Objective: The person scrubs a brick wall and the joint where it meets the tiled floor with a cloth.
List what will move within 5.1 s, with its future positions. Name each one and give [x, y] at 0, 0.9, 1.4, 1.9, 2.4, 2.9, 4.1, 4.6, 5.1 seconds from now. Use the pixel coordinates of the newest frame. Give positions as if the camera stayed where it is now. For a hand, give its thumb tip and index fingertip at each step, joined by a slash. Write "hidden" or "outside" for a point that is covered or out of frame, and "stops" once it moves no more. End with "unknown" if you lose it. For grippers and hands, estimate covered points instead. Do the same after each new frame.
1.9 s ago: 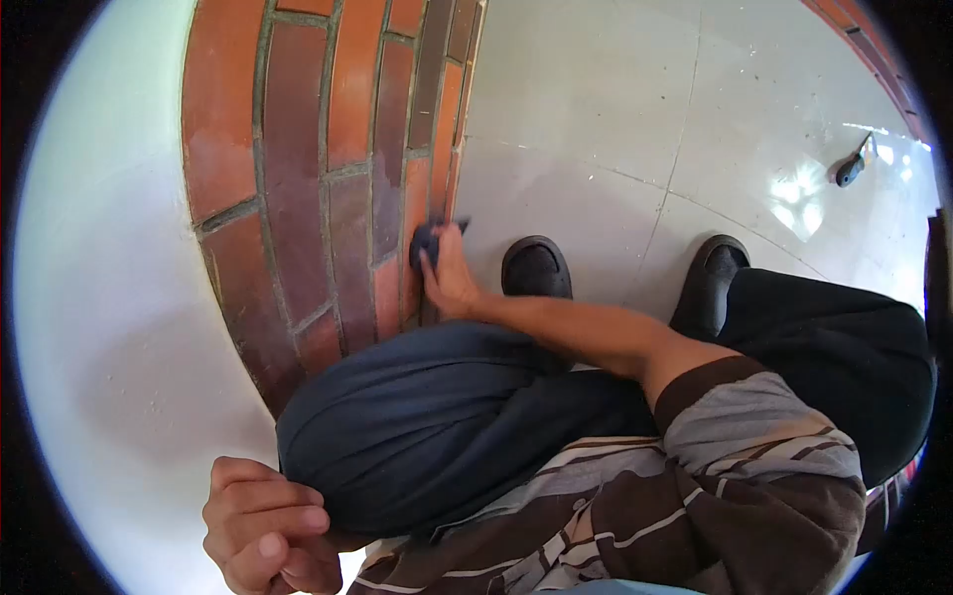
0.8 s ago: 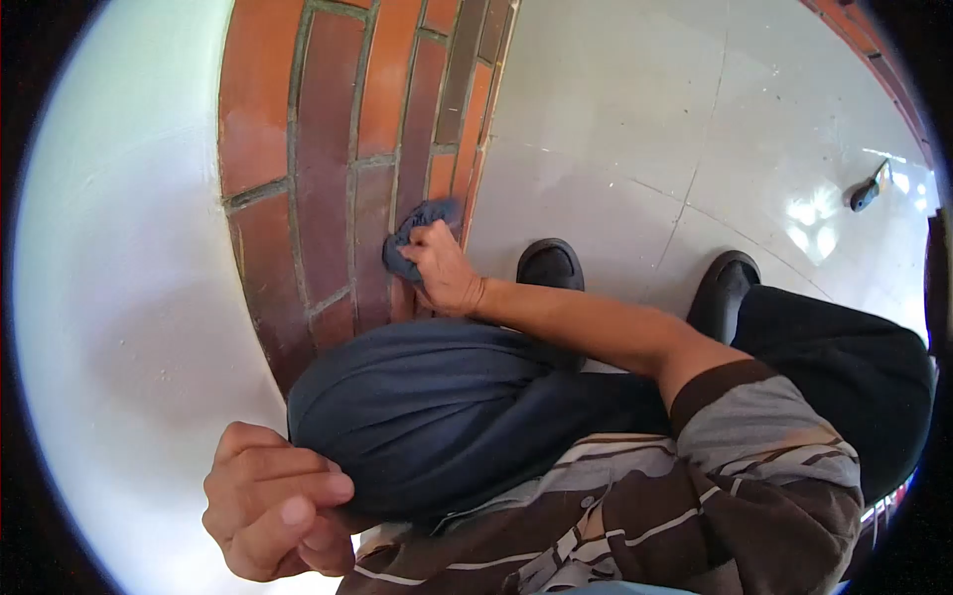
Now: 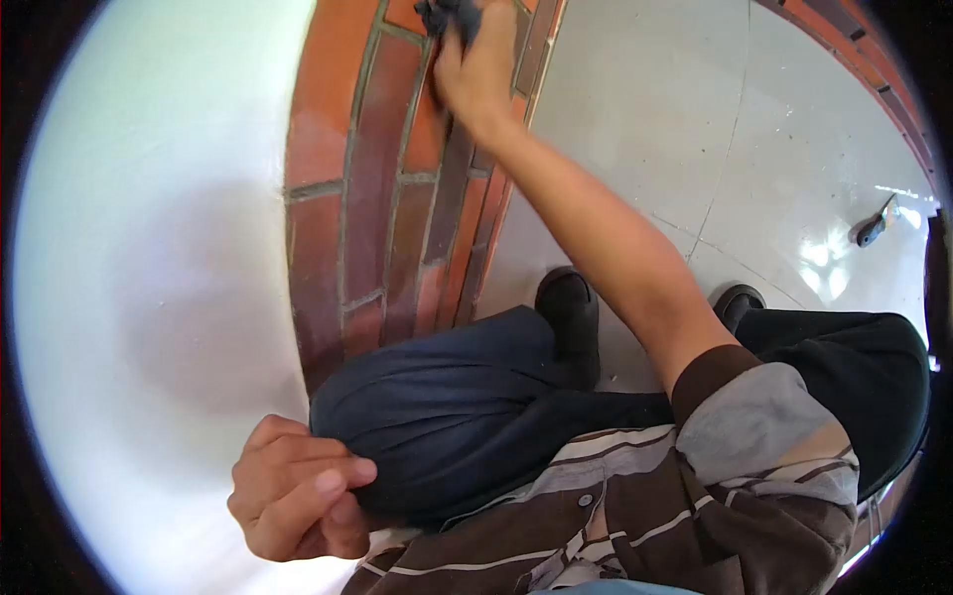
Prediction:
dark cloth with red trim: [451, 18] [340, 5] outside [342, 0] [457, 38] hidden [486, 253] [503, 177] [533, 80]
left hand: [349, 486]/[334, 477] [340, 468]/[331, 458] [334, 461]/[325, 453] [336, 424]/[332, 411] [349, 361]/[364, 337] [362, 281]/[376, 245] [378, 418]/[412, 379] [333, 463]/[356, 435] [326, 478]/[332, 450]
right hand: [447, 39]/[461, 10] [336, 33]/outside outside [344, 50]/outside [436, 74]/[452, 22] unknown

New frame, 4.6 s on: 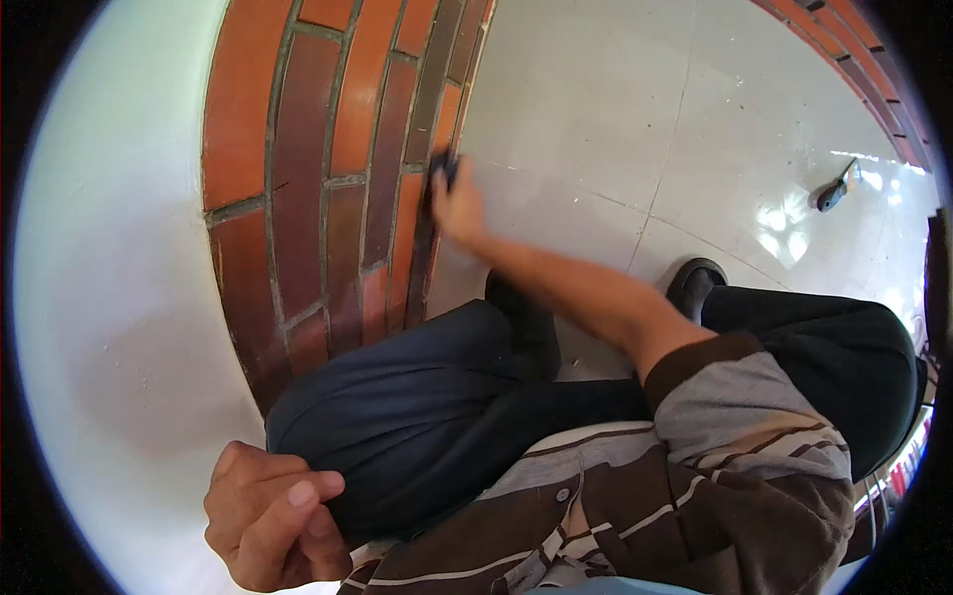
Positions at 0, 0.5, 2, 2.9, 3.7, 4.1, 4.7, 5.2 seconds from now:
dark cloth with red trim: [442, 168] [469, 66] [384, 180] [316, 312] [274, 57] [377, 148] [443, 210] [441, 209]
left hand: [292, 502]/[304, 477] [292, 515]/[288, 491] [312, 545]/[307, 531] [329, 542]/[332, 549] [316, 530]/[318, 532] [329, 520]/[310, 509] [317, 521]/[329, 511] [301, 524]/[312, 518]
right hand: [437, 172]/[452, 166] [471, 58]/[482, 56] [362, 213]/[354, 193] [337, 348]/[314, 363] [261, 125]/[251, 87] [232, 12]/outside [423, 236]/[436, 232] [438, 207]/[447, 202]

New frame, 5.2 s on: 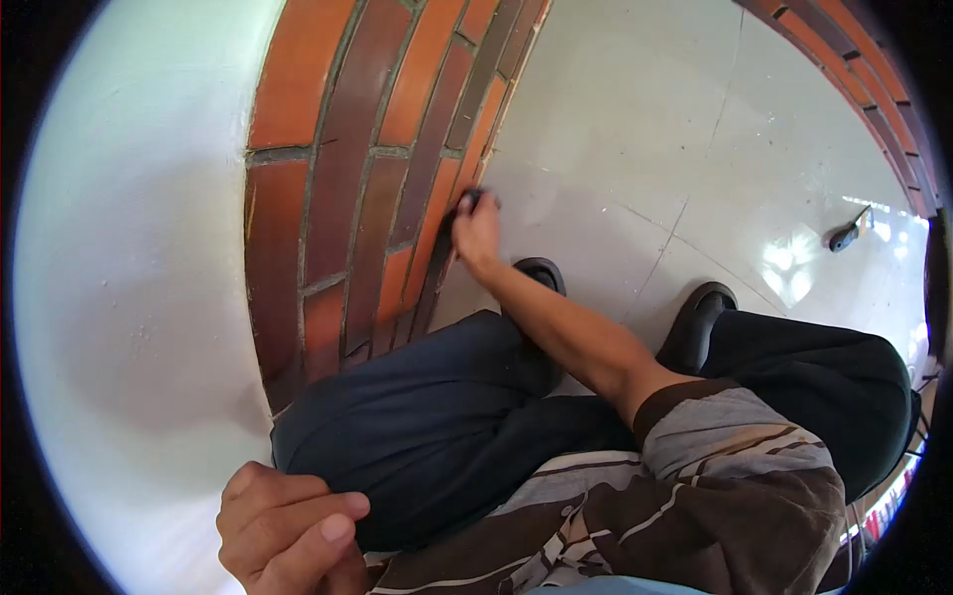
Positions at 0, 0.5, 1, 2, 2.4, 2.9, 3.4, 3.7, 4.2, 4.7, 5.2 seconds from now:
dark cloth with red trim: [469, 202] [438, 195] outside [331, 87] outside outside [520, 102] [448, 280] [498, 181] outside hidden
left hand: [318, 519]/[346, 515] [352, 460]/[364, 456] [337, 412]/[347, 391] [361, 375]/[371, 351] [351, 374]/[374, 335] [335, 375]/[350, 354] [350, 426]/[376, 405] [407, 474]/[478, 486] outside unknown
right hand: [466, 200]/[475, 197] [408, 225]/[423, 204] outside [339, 87]/[296, 78] outside outside [497, 143]/[511, 117] [431, 300]/[439, 289] [498, 170]/[471, 164] unknown

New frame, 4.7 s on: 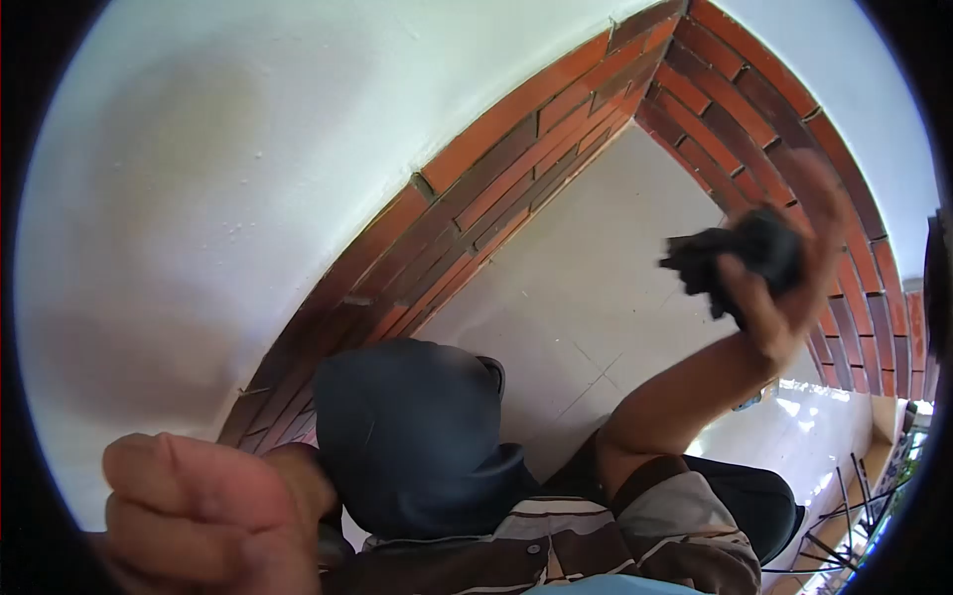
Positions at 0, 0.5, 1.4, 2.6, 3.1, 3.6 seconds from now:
dark cloth with red trim: [740, 260] [908, 403] [901, 405] [737, 148] [742, 185] [718, 202]

